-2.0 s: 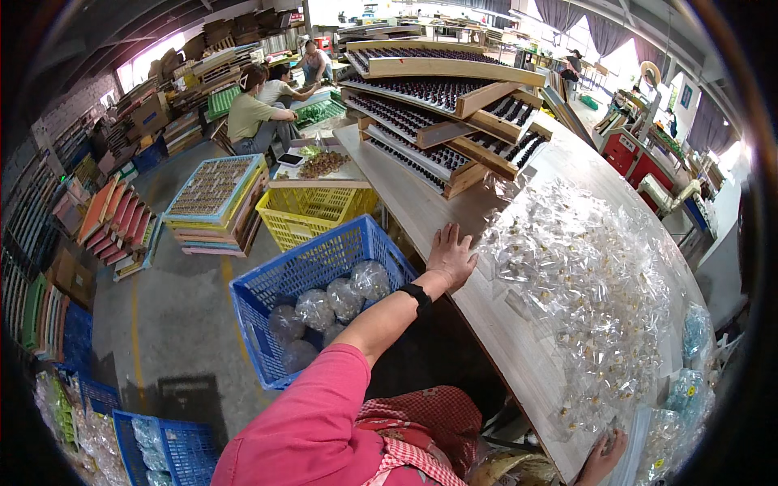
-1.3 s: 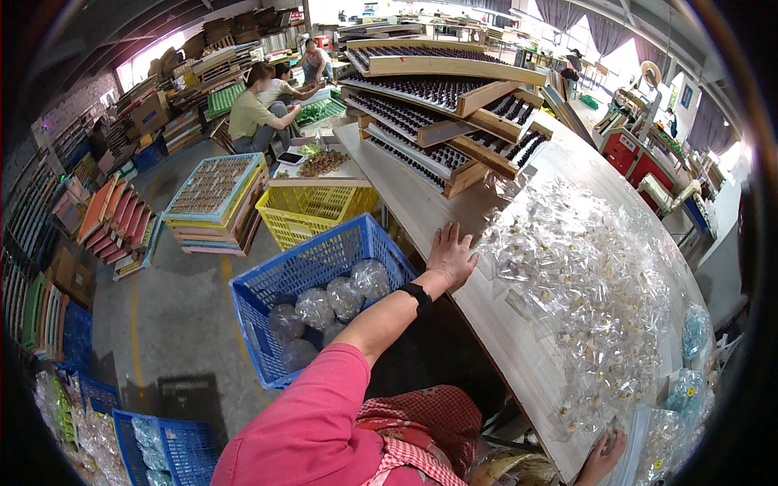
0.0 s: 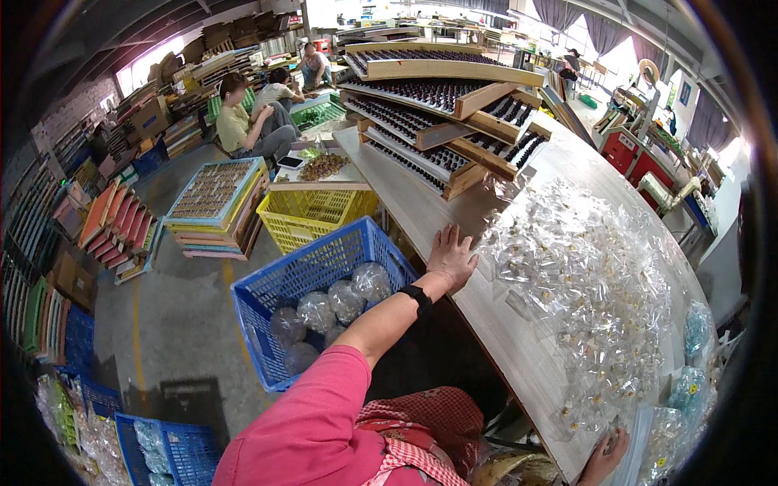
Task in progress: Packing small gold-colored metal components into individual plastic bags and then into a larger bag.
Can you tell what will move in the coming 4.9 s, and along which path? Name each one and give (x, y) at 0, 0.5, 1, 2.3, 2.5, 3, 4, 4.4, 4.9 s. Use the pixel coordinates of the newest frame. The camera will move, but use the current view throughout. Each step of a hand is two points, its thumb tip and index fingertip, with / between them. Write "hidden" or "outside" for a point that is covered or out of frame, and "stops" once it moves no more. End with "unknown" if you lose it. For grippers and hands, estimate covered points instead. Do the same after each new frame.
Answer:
yellowish tape-wrapped tube with plastic bag liner: (518, 471) (518, 471) (518, 471) (518, 471) (518, 471) (518, 471) (518, 471) (479, 484) outside
right hand: (607, 434)/(619, 428) (607, 434)/(620, 429) (608, 433)/(620, 427) (608, 440)/(619, 433) (609, 439)/(619, 432) (610, 440)/(621, 431) (595, 454)/(631, 437) outside outside

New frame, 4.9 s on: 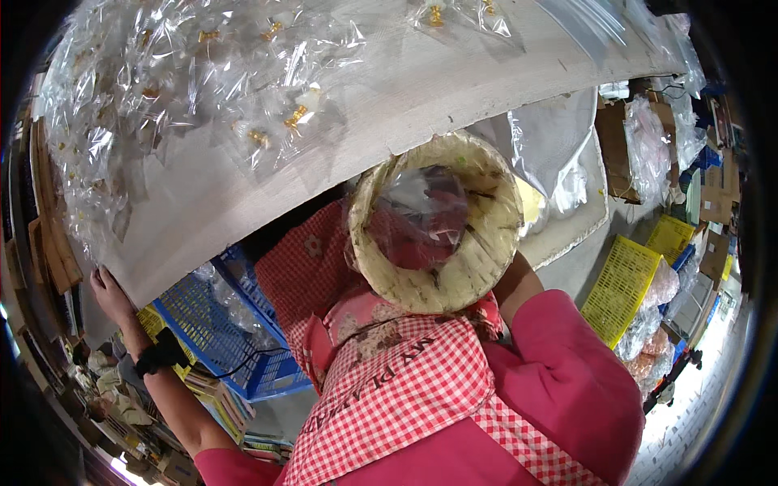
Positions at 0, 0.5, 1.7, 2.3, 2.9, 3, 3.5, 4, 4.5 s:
bunch of small clear packets with gold parts: (462, 17) (462, 17) (442, 9) (476, 7) outside outside (375, 28) (501, 97) hidden
small clear packet with gold part: hidden hidden hidden hidden hidden hidden hidden (253, 152) (275, 140)
left hand: (100, 265)/(95, 266) (100, 265)/(95, 266) (244, 192)/(209, 143) (359, 90)/(353, 44) (351, 94)/(346, 61) (350, 93)/(346, 60) (350, 92)/(347, 60) (189, 122)/(183, 70) (287, 165)/(265, 132)
right hand: (470, 203)/(463, 189) (472, 206)/(468, 190) (435, 32)/outside (472, 10)/outside outside outside (404, 47)/(370, 10) (479, 128)/(465, 89) (355, 61)/(294, 21)

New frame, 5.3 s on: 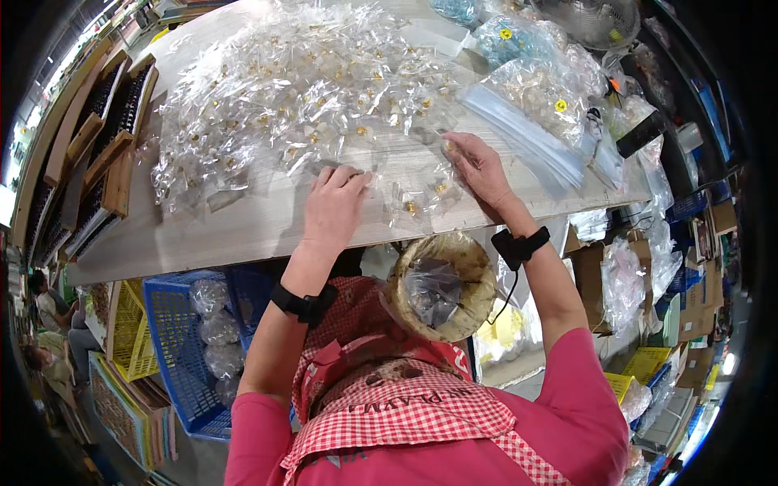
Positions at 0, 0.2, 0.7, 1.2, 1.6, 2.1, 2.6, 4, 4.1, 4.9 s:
small clear packet with gold part: (450, 149) (470, 132) (427, 167) (495, 125) (467, 99) (475, 134) (472, 132) hidden hidden hidden
small clear packet with gold part: (410, 208) (410, 208) (418, 195) (428, 199) (382, 211) (373, 209) hidden hidden hidden hidden
left hand: (358, 192)/(366, 173) (345, 196)/(343, 185) (408, 223)/(407, 212) (433, 209)/(436, 200) (394, 212)/(398, 186) (376, 224)/(384, 192) (404, 184)/(405, 166) (428, 182)/(430, 174) (434, 184)/(437, 173) (407, 191)/(424, 163)
right hand: (453, 152)/(449, 136) (463, 143)/(462, 124) (438, 178)/(427, 161) (498, 126)/(486, 111) (459, 109)/(462, 100) (473, 143)/(468, 132) (477, 127)/(465, 131) (444, 103)/(435, 71) (432, 94)/(430, 65) (483, 192)/(496, 141)

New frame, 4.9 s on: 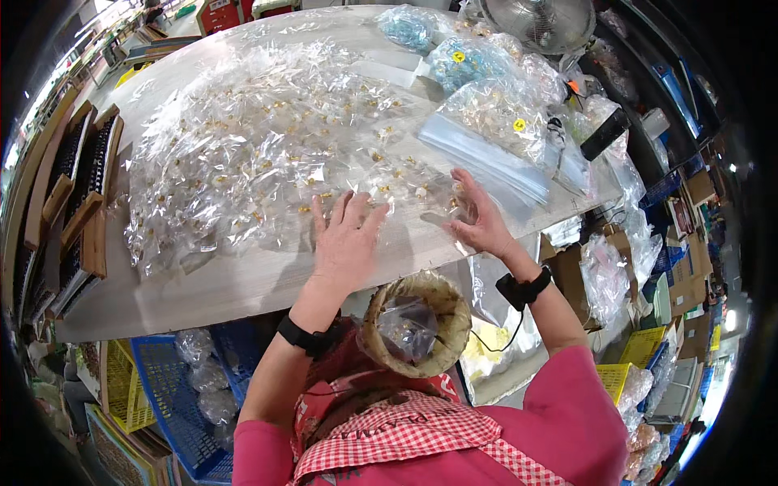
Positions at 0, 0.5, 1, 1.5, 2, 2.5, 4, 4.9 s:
bunch of small clear packets with gold parts: (459, 200) (464, 201) (486, 183) (449, 189) (439, 209) (428, 229) hidden hidden
bunch of small clear packets with gold parts: hidden hidden hidden hidden hidden hidden (385, 191) (422, 175)
left hand: (368, 236)/(382, 206) (382, 238)/(414, 202) (379, 237)/(398, 219) (378, 238)/(396, 220) unknown
right hand: (445, 226)/(454, 172) (464, 213)/(460, 170) (482, 173)/(481, 142) (447, 201)/(437, 176) (405, 193)/(400, 167) (433, 249)/(430, 235) (391, 193)/(388, 172) (415, 179)/(413, 166)

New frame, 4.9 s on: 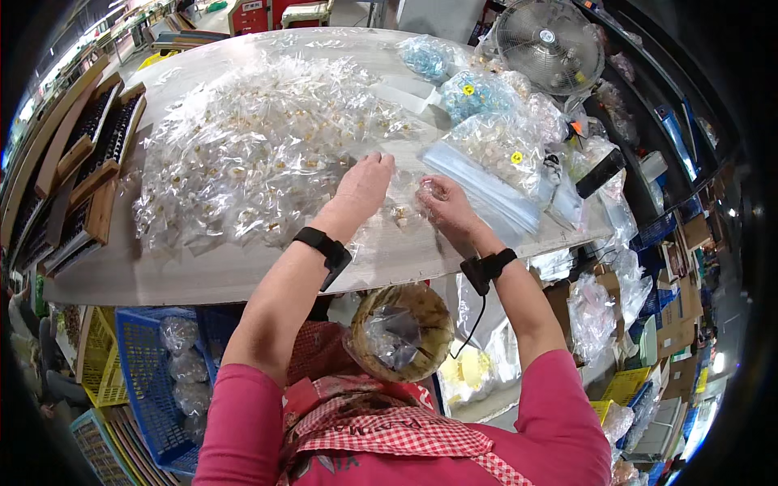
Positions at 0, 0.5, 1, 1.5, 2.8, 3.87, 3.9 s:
bunch of small clear packets with gold parts: (425, 194) (450, 208) (402, 248) hidden hidden hidden hidden
bunch of small clear packets with gold parts: hidden (342, 232) (359, 224) (387, 231) (411, 296) hidden hidden
left hand: (378, 179)/(387, 168) (297, 255)/(298, 243) (363, 254)/(337, 207) (384, 258)/(365, 204) (403, 275)/(397, 247) (359, 251)/(360, 201) (349, 251)/(349, 202)
right hand: (419, 197)/(418, 185) (448, 202)/(442, 190) (401, 270)/(385, 244) (436, 219)/(425, 200) (395, 311)/(400, 274) (399, 249)/(395, 201) (400, 246)/(396, 198)

